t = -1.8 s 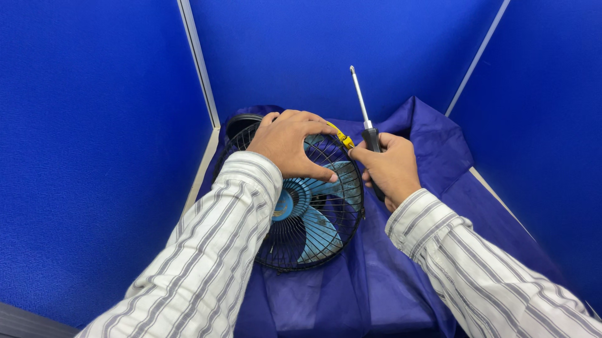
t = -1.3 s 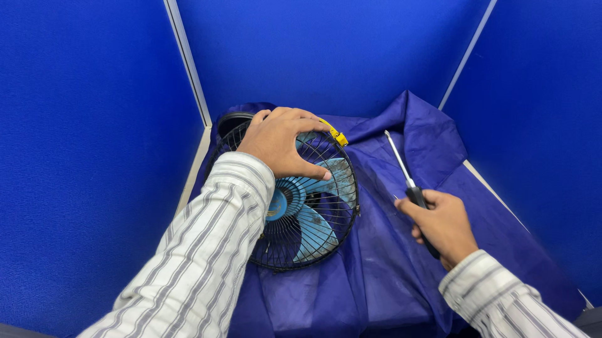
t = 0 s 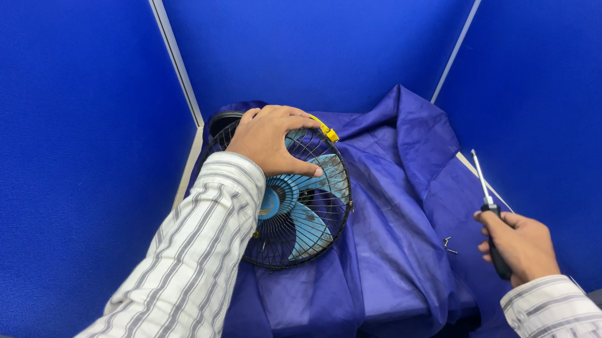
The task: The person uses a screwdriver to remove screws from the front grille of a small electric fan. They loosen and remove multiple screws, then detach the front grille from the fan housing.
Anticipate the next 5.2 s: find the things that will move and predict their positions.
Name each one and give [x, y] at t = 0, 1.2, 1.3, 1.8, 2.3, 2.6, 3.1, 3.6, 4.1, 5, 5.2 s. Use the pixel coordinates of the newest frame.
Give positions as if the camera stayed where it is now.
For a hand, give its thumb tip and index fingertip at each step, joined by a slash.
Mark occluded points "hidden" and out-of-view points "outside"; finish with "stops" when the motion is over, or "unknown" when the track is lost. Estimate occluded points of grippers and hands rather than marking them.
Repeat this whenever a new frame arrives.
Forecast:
black-handled screwdriver: [490, 210] [383, 193] [383, 194] [383, 191] stops
right hand: [477, 215]/[477, 224] [386, 202]/[377, 193] [385, 202]/[377, 197] [383, 199]/[380, 209] [385, 196]/[384, 214] [386, 195]/[385, 214] [388, 194]/[387, 212] [386, 194]/[385, 211] [391, 189]/[384, 204] [390, 188]/[380, 201] [386, 189]/[380, 207]

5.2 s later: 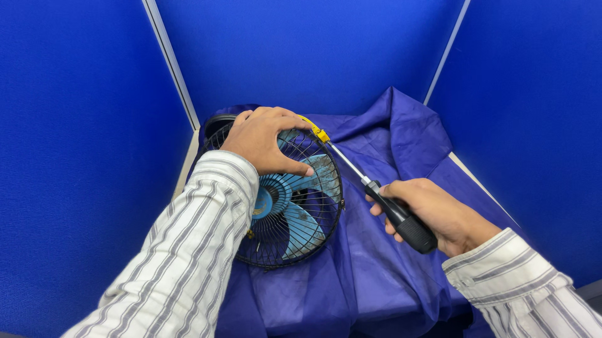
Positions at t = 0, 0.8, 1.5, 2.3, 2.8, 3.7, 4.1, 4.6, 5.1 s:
black-handled screwdriver: [375, 191] [377, 186] [377, 188] [379, 188] [376, 191] [360, 151] [358, 147] [359, 141] [355, 147]
left hand: [309, 176]/[305, 130] [307, 176]/[305, 131] [307, 176]/[305, 129] [309, 176]/[306, 128] [308, 177]/[305, 129] [321, 159]/[307, 135] [326, 141]/[312, 138] [328, 141]/[325, 141] [328, 139]/[324, 140]
right hand: [380, 190]/[375, 209] [376, 190]/[376, 193] [374, 196]/[380, 202] [370, 199]/[375, 191] [376, 188]/[371, 197] [334, 148]/[341, 158] [332, 143]/[337, 151] [335, 145]/[340, 149] [335, 143]/[340, 154]

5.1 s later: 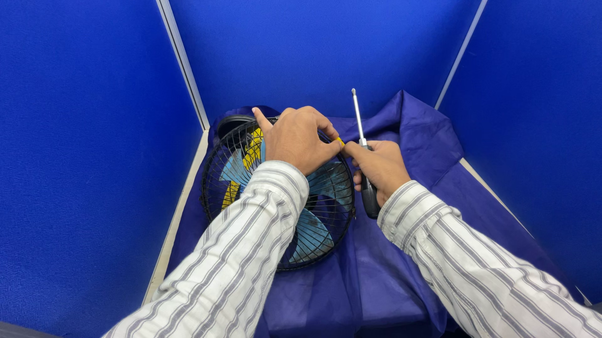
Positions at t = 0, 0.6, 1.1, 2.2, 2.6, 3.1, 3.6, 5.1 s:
black-handled screwdriver: [364, 151] [368, 153] [366, 153] [368, 150] [367, 152] [368, 151] [367, 152] [485, 266]
small yellow plastic clip: [340, 142] [341, 142] [340, 143] [341, 143] [341, 144] [342, 145] [342, 143] [431, 262]
left hand: [337, 144]/[333, 144] [340, 143]/[329, 144] [338, 141]/[328, 144] [337, 143]/[327, 145] [338, 141]/[329, 144] [340, 143]/[328, 139] [340, 143]/[327, 138] [424, 271]/[416, 261]
right hand: [344, 147]/[348, 158] [346, 148]/[350, 159] [345, 147]/[349, 159] [343, 149]/[349, 157] [345, 148]/[352, 159] [343, 154]/[348, 156] [345, 147]/[351, 158] [459, 265]/[463, 269]

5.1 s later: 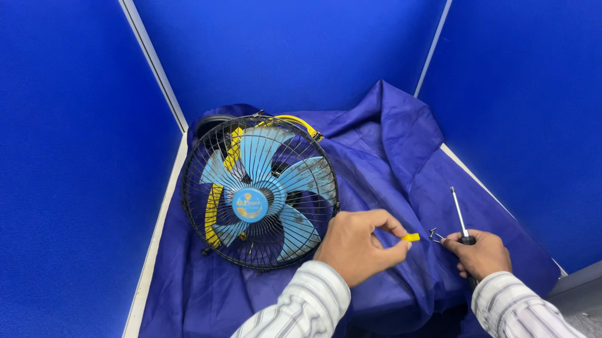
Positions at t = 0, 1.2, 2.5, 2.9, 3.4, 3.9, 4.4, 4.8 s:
fan head with black grille and blue blades: [259, 193] [263, 191] [277, 191] [280, 192] [279, 192] [271, 191] [276, 184] [288, 178]
black-handled screwdriver: [468, 240] [356, 202] [372, 196] [375, 196] [374, 196] [369, 196] [391, 178] [392, 176]
yellow fan stand with round black base: [233, 141] [233, 141] [239, 140] [238, 140] [238, 140] [255, 134] stops
small yellow plastic clip: [411, 238] [185, 222] hidden hidden hidden [142, 189] [341, 160] [363, 163]
small yellow plastic clip: hidden hidden hidden hidden hidden [158, 191] [346, 158] [370, 161]
left hand: [405, 247]/[398, 238] [182, 229]/[171, 217] [242, 232]/[245, 222] [246, 230]/[248, 220] [226, 218]/[221, 211] [154, 184]/[138, 189] [345, 165]/[341, 152] [360, 168]/[366, 150]
right hand: [443, 241]/[447, 245] [326, 201]/[330, 196] [348, 195]/[350, 184] [352, 192]/[351, 184] [351, 193]/[352, 182] [340, 195]/[347, 188] [374, 162]/[360, 165] [368, 166]/[361, 165]

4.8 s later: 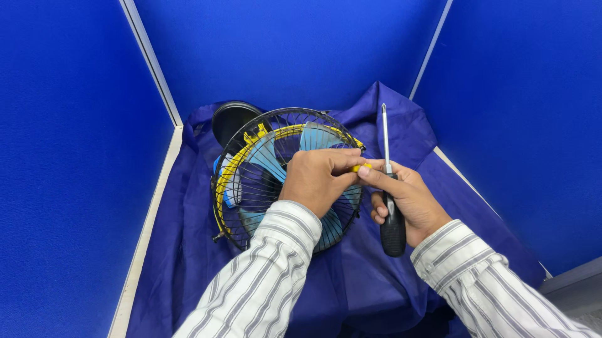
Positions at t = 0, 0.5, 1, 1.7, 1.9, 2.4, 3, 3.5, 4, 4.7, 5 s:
fan head with black grille and blue blades: [285, 182] [303, 179] [297, 182] [289, 189] [283, 189] [284, 190] [298, 186] [300, 184] [285, 197] [283, 202] [280, 201]
black-handled screwdriver: [389, 181] [423, 192] [466, 226] [470, 221] [415, 180] [375, 180] [388, 193] [387, 193] [384, 186] [363, 159] [355, 150]
yellow fan stand with round black base: [254, 137] [254, 137] [254, 137] [254, 137] [254, 137] [254, 137] [254, 137] [254, 137] [254, 137] [259, 149] [261, 149]
small yellow plastic clip: [361, 168] [395, 176] [443, 222] [446, 235] stops
small yellow plastic clip: [368, 166] [401, 175] [449, 220] [447, 231] hidden hidden hidden hidden hidden hidden hidden
left hand: [358, 173]/[364, 155] [355, 188]/[356, 160] [335, 184]/[338, 164] [308, 185]/[310, 169] [299, 187]/[301, 171] [250, 191]/[246, 173] [215, 214]/[222, 201] [255, 220]/[237, 199] [236, 245]/[220, 225] [225, 256]/[211, 236] [222, 256]/[209, 235]
right hand: [365, 170]/[358, 169] [401, 182]/[395, 177] [441, 226]/[444, 222] [440, 223]/[447, 216] [395, 171]/[391, 170] [353, 173]/[350, 171] [370, 183]/[362, 178] [366, 184]/[364, 177] [371, 184]/[362, 177] [317, 158]/[320, 153] [319, 159]/[321, 153]

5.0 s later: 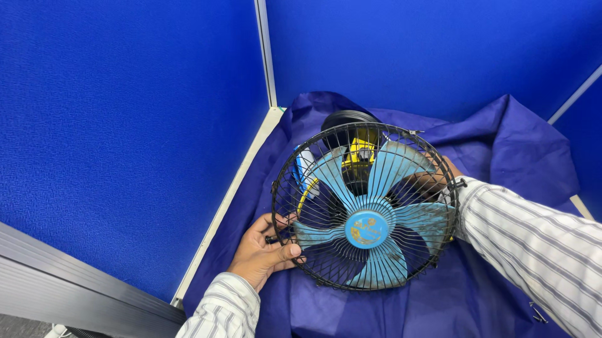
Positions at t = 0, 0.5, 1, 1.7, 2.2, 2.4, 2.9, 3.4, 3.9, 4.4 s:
fan head with black grille and blue blades: [365, 210] [367, 210] [366, 208] [366, 204] [362, 203] [365, 206] [371, 203] [381, 204] [387, 201] [406, 189]
black-handled screwdriver: [464, 179] [453, 159] [548, 208] [553, 236] [527, 218] [499, 208] [494, 210] [506, 215] [513, 218] [537, 218]
yellow fan stand with round black base: [359, 151] [404, 126] [514, 162] [530, 189] [545, 193] stops
left hand: [299, 246]/[290, 221] [302, 244]/[293, 220] [305, 239]/[297, 218] [305, 234]/[297, 214] [303, 237]/[297, 213] [303, 237]/[296, 215] [310, 234]/[301, 208] [321, 234]/[309, 201] [326, 240]/[311, 200] [338, 242]/[320, 209]
right hand: [412, 174]/[416, 168] [436, 162]/[440, 164] [519, 202]/[520, 208] [522, 230]/[525, 238] [500, 203]/[494, 204] [473, 195]/[463, 185] [461, 206]/[464, 183] [470, 219]/[471, 196] [476, 227]/[481, 193] [490, 231]/[497, 196]

